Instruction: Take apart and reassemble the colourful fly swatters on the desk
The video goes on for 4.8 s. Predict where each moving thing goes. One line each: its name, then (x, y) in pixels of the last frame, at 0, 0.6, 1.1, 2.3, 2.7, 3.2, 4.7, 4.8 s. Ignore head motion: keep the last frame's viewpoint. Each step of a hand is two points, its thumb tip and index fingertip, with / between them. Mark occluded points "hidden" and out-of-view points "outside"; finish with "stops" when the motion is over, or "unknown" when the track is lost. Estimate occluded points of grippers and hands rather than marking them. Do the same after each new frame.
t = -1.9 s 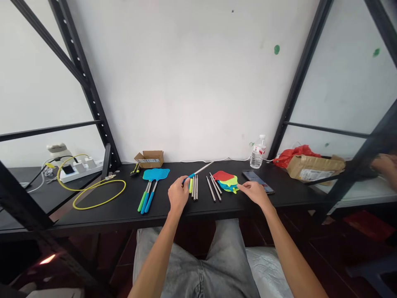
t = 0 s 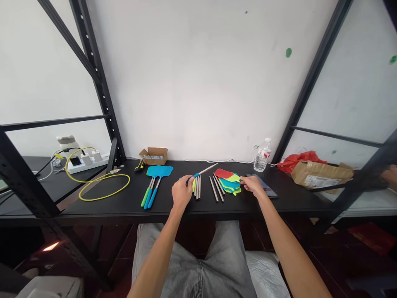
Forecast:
blue swatter handle with metal shaft: (200, 173) (199, 173) (199, 173) (204, 178) (203, 178) (203, 180) (206, 179) (206, 178)
blue fly swatter head: (231, 183) (234, 178) (249, 164) (240, 173) (239, 174) (239, 175) (244, 178) (244, 178)
left hand: (193, 178)/(193, 178) (192, 178)/(193, 177) (193, 179)/(194, 178) (196, 181)/(196, 181) (195, 180)/(196, 181) (194, 180)/(196, 183) (185, 176)/(185, 189) (185, 176)/(184, 189)
right hand: (239, 178)/(241, 181) (241, 175)/(246, 178) (258, 166)/(261, 169) (234, 179)/(231, 184) (233, 179)/(232, 185) (234, 180)/(233, 185) (239, 177)/(239, 185) (238, 177)/(238, 185)

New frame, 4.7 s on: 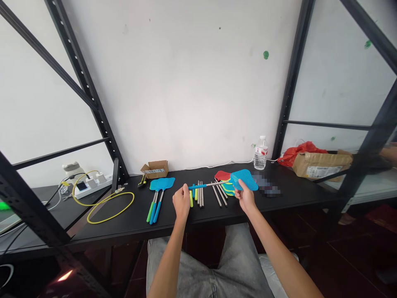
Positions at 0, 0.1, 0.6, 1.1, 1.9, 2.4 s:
left hand: (186, 186)/(188, 198) (186, 186)/(186, 199) (187, 185)/(187, 195) (188, 186)/(188, 194) (189, 186)/(192, 189) (191, 187)/(193, 186)

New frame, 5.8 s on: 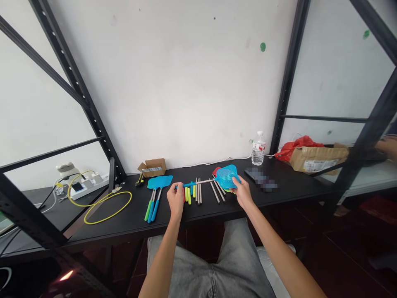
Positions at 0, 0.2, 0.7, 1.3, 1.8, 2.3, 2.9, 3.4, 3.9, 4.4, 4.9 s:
blue swatter handle with metal shaft: (195, 183) (197, 184) (201, 189) (187, 181) (169, 183) (164, 194) (169, 194) (169, 193) (166, 193) (164, 190) (161, 202)
blue fly swatter head: (227, 176) (229, 177) (230, 177) (208, 156) (170, 161) (168, 175) (173, 178) (175, 178) (172, 179) (168, 179) (168, 180)
left hand: (183, 183)/(185, 188) (186, 184)/(188, 189) (195, 192)/(195, 190) (182, 187)/(182, 187) (171, 190)/(171, 187) (165, 200)/(167, 196) (166, 203)/(167, 197) (167, 202)/(167, 194) (165, 204)/(167, 198) (170, 198)/(171, 196) (183, 193)/(178, 190)

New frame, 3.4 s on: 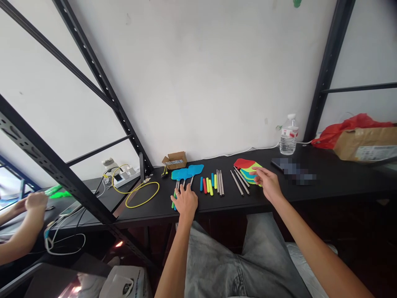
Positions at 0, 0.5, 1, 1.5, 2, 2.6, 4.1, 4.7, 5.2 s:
blue swatter handle with metal shaft: (191, 184) (188, 184) (187, 181) (185, 192) stops
blue swatter handle grip: (202, 184) (202, 184) (202, 184) (202, 184) (198, 182) (194, 182) (186, 186) (184, 187) (183, 187)
silver metal swatter rod: (236, 182) (236, 182) (236, 182) (236, 182) (236, 182) (236, 182) (213, 159) (201, 161) (199, 161)
left hand: (190, 192)/(189, 185) (188, 193)/(190, 188) (192, 188)/(193, 186) (204, 183)/(200, 181) (200, 182)/(198, 178) stops
right hand: (256, 170)/(253, 169) (256, 170)/(253, 169) (255, 170)/(253, 170) (254, 171)/(251, 171) (249, 176)/(245, 175) (239, 183)/(240, 185) (208, 165)/(210, 163) (197, 167)/(198, 166) (196, 170)/(196, 168)

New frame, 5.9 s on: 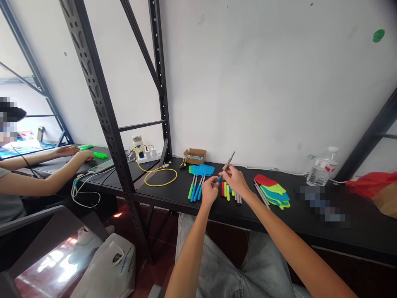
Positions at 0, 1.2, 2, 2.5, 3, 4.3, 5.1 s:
silver metal swatter rod: (228, 163) (225, 165) (223, 165) (227, 166) (226, 166) (229, 168) (238, 178)
blue fly swatter head: (276, 195) (276, 195) (276, 195) (276, 195) (277, 193) (301, 176) (278, 176)
left hand: (218, 184)/(221, 179) (218, 182)/(220, 178) (217, 182)/(220, 178) (220, 178)/(220, 177) (220, 178)/(220, 177) (223, 179)/(221, 178) (226, 184)/(224, 183)
right hand: (224, 172)/(223, 170) (221, 174)/(220, 171) (221, 167)/(221, 170) (237, 172)/(236, 171) (283, 191)/(290, 198) (299, 183)/(300, 185) (277, 185)/(275, 189)

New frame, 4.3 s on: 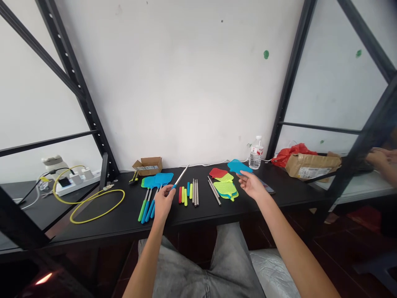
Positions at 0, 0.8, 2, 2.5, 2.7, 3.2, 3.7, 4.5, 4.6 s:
blue swatter handle grip: (171, 190) (174, 192) (177, 193) (177, 193) stops
silver metal swatter rod: (182, 175) (191, 183) (196, 186) (196, 185) (196, 185) (195, 188) stops
blue fly swatter head: (239, 167) (222, 172) (220, 172) (220, 173) (220, 174) (219, 175) (219, 177) stops
left hand: (176, 189)/(176, 187) (180, 192)/(178, 192) (180, 192)/(182, 190) (182, 192)/(184, 192) (182, 192)/(184, 192) (182, 191)/(182, 194) (184, 193)/(184, 195) stops
right hand: (240, 173)/(241, 174) (223, 181)/(223, 184) (222, 183)/(219, 187) (221, 183)/(219, 188) (221, 184)/(219, 188) (220, 185)/(220, 193) (219, 187)/(220, 195) (223, 183)/(223, 185) (223, 183)/(223, 187)

